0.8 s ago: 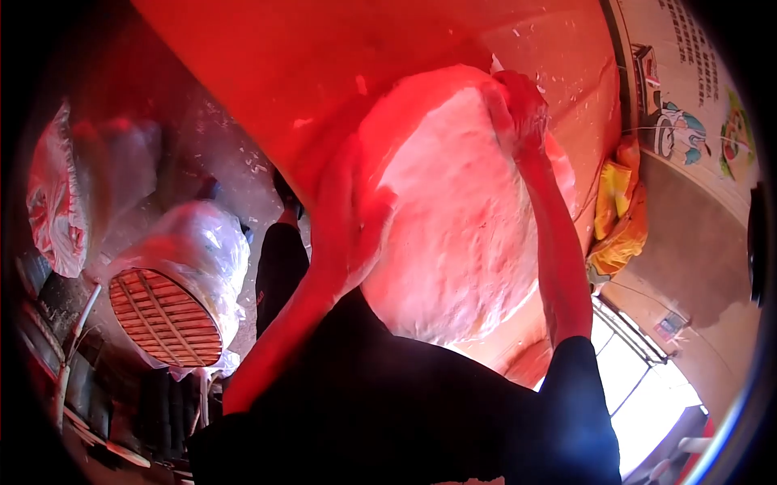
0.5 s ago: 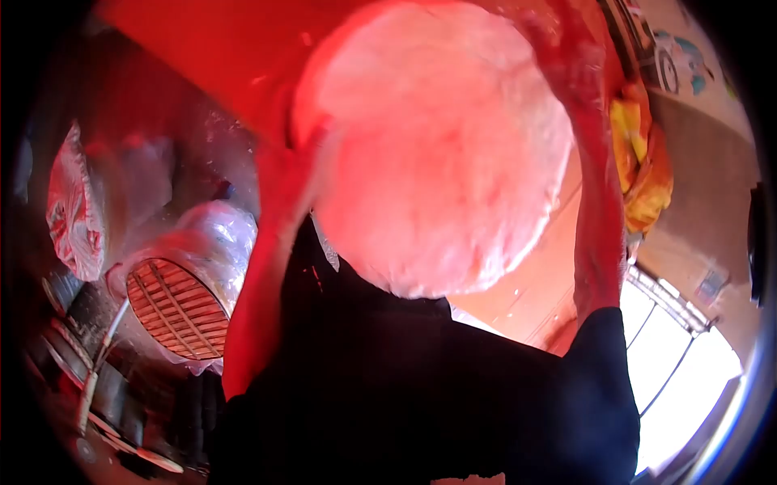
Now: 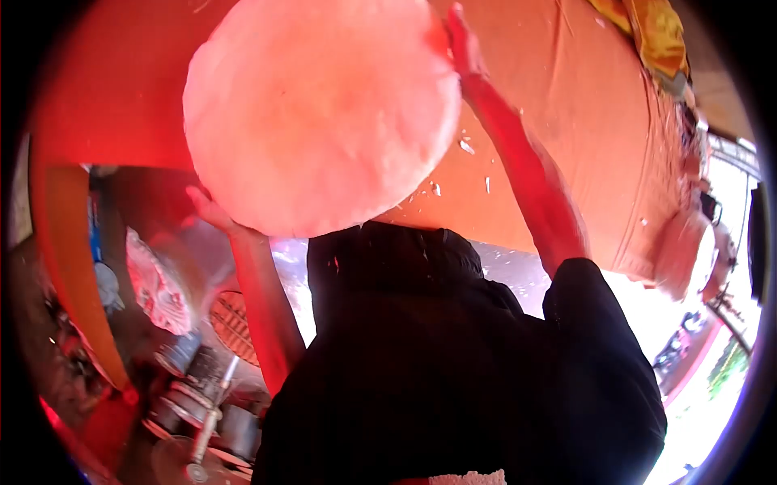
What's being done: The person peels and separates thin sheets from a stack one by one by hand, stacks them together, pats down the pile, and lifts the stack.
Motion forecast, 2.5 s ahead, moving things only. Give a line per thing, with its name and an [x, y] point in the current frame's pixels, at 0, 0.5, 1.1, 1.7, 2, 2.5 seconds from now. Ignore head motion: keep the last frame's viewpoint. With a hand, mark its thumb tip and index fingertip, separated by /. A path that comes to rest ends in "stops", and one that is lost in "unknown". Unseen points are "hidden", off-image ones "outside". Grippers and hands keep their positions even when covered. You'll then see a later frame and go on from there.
round stack of thin white sheets: [321, 112] [318, 107] [324, 112] [318, 97] [317, 92] [304, 90]
left hand: [191, 188]/[217, 149] [214, 195]/[229, 160] [234, 169]/[232, 149] [228, 229]/[225, 212] [292, 337]/[293, 334] [267, 348]/[270, 346]
right hand: [455, 13]/[424, 18] [455, 22]/[428, 26] [469, 22]/[447, 21] outside [382, 28]/outside [338, 83]/[320, 48]

